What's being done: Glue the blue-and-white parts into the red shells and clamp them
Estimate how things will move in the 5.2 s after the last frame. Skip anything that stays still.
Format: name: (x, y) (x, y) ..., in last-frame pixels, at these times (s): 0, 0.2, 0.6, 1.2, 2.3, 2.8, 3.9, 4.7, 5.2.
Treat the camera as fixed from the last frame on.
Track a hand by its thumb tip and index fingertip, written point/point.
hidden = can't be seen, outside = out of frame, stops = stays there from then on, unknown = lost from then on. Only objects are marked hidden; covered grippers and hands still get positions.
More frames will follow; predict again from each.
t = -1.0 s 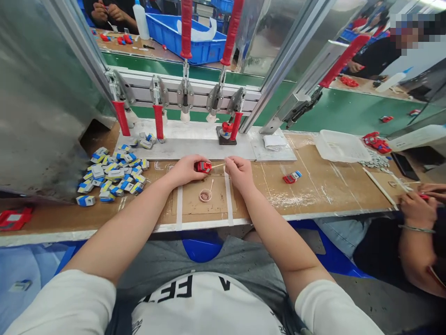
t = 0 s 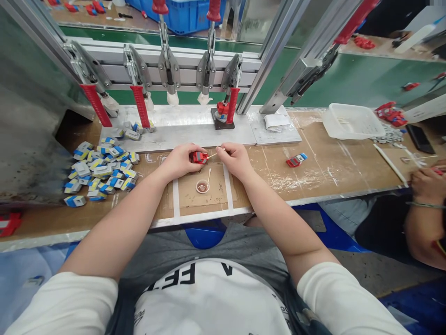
red plastic shell: (198, 157) (199, 157) (199, 157) (194, 156) (198, 143) (200, 148) (195, 140) (202, 141) (192, 142)
blue-and-white part: hidden hidden hidden hidden (225, 117) (214, 135) (201, 133) hidden hidden
thin glue applicator stick: (212, 155) (212, 153) (210, 154) (204, 184) stops
left hand: (201, 166)/(207, 156) (202, 166)/(207, 155) (203, 166)/(207, 155) (204, 165)/(206, 154) (208, 152)/(202, 135) (196, 136)/(204, 140) (187, 129)/(196, 125) (201, 140)/(203, 138) (191, 133)/(195, 129)
right hand: (215, 147)/(228, 158) (214, 145)/(227, 157) (214, 145)/(228, 159) (191, 157)/(197, 164) (228, 125)/(226, 116) (217, 143)/(209, 127) (198, 145)/(195, 124) (200, 143)/(209, 153) (241, 90)/(242, 107)

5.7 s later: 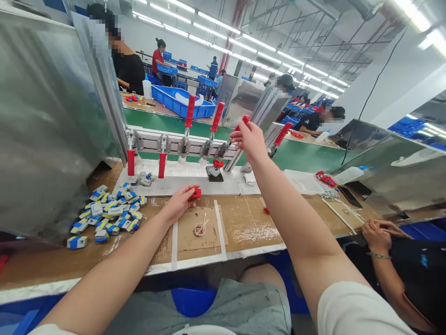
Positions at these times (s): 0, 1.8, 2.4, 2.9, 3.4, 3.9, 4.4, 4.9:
red plastic shell: (196, 193) (216, 165) stops
red plastic shell: hidden hidden hidden hidden outside outside (88, 271) (185, 196)
red plastic shell: hidden hidden hidden hidden hidden hidden (70, 262) (112, 232)
red-handled toggle clamp: (241, 128) (236, 122) (230, 158) (228, 163) (223, 167) stops
left hand: (197, 188)/(199, 186) (218, 168)/(216, 163) (220, 169)/(216, 166) (219, 171)/(217, 167) (212, 187)/(211, 177) (5, 269)/outside (97, 269)/(91, 260) (187, 202)/(186, 192)
right hand: (238, 116)/(239, 126) (246, 96)/(235, 108) (229, 167)/(230, 175) (216, 179)/(218, 181) (214, 184)/(211, 189) (209, 215)/(214, 217) (204, 226)/(217, 225) (203, 222)/(212, 226)

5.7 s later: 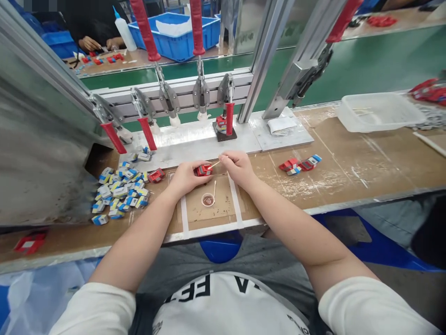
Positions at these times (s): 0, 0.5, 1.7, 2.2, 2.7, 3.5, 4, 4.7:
red plastic shell: (203, 170) (204, 171) (204, 166) (200, 168) (197, 170) (192, 161) (195, 170) (198, 157)
blue-and-white part: hidden hidden hidden hidden hidden (217, 149) (202, 169) (199, 150)
thin glue applicator stick: (215, 165) (211, 166) (211, 198) stops
right hand: (219, 157)/(232, 168) (214, 159)/(228, 167) (207, 195)/(225, 197) (139, 159)/(141, 162) (125, 162)/(110, 150) (219, 150)/(218, 143) (206, 173)/(201, 166) (200, 165)/(198, 143)

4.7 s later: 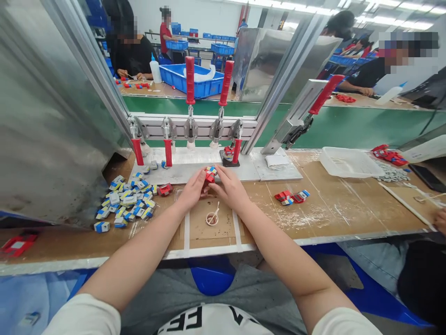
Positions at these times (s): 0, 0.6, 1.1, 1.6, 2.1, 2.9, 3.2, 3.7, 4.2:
red plastic shell: (229, 151) (229, 151) (229, 151) (229, 151) (229, 151) (231, 162) (232, 171) (247, 185) (303, 220)
red plastic shell: (210, 178) (218, 189) (231, 176) (217, 165) (217, 165) (222, 159) (228, 153) stops
blue-and-white part: (211, 171) (219, 181) hidden hidden hidden hidden hidden hidden hidden
red-handled toggle clamp: (237, 151) (237, 151) (237, 151) (236, 150) (254, 95) (248, 88) stops
left hand: (206, 169)/(212, 168) (224, 194)/(212, 181) (232, 175)/(228, 171) (227, 168)/(220, 166) (225, 169)/(221, 164) (229, 164)/(223, 157) (233, 157)/(229, 150) (233, 152)/(232, 147) (232, 153)/(231, 148)
right hand: (209, 185)/(210, 165) (214, 196)/(222, 190) (224, 182)/(233, 186) (242, 151)/(245, 160) (251, 71)/(257, 91) (232, 152)/(231, 149) (232, 170)/(232, 165) (240, 192)/(238, 184) (260, 46)/(250, 63)

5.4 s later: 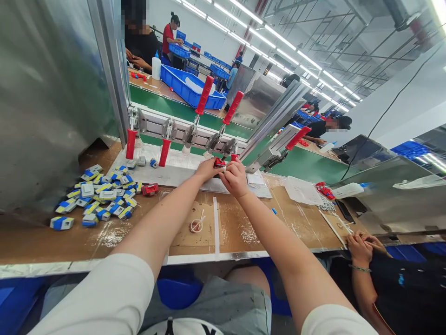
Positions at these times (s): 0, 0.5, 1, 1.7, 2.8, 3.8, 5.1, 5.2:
red plastic shell: (150, 189) (150, 189) (173, 189) (199, 197) (201, 198) (204, 188) (202, 189) (202, 191)
thin glue applicator stick: (199, 222) (199, 222) (200, 218) (209, 206) (212, 198) (221, 199) (206, 223) (216, 201)
left hand: (224, 170)/(221, 162) (214, 187)/(213, 175) (175, 195)/(175, 190) (203, 206)/(205, 198) (203, 207)/(206, 197) (209, 198)/(209, 184) (206, 198)/(210, 185) (206, 200)/(211, 187)
right hand: (220, 174)/(222, 180) (226, 193)/(222, 193) (197, 218)/(206, 224) (208, 206)/(219, 213) (218, 193)/(224, 203) (226, 195)/(223, 208) (211, 215)/(224, 225) (220, 199)/(229, 214)

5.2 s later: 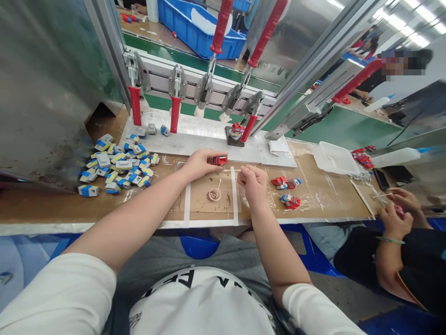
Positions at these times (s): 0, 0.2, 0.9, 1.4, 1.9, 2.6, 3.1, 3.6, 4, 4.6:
blue-and-white part: hidden hidden hidden hidden (198, 137) (236, 147) (225, 153) (222, 154) (222, 151) (220, 156)
thin glue applicator stick: (234, 170) (232, 162) (220, 192) (213, 190) stops
right hand: (240, 168)/(248, 183) (239, 159)/(246, 176) (217, 193)/(233, 199) (156, 159)/(151, 163) (192, 143)/(192, 134) (239, 150)/(233, 141) (227, 154)/(222, 151) (225, 155)/(221, 157) (228, 152)/(222, 155) (262, 131)/(253, 143)

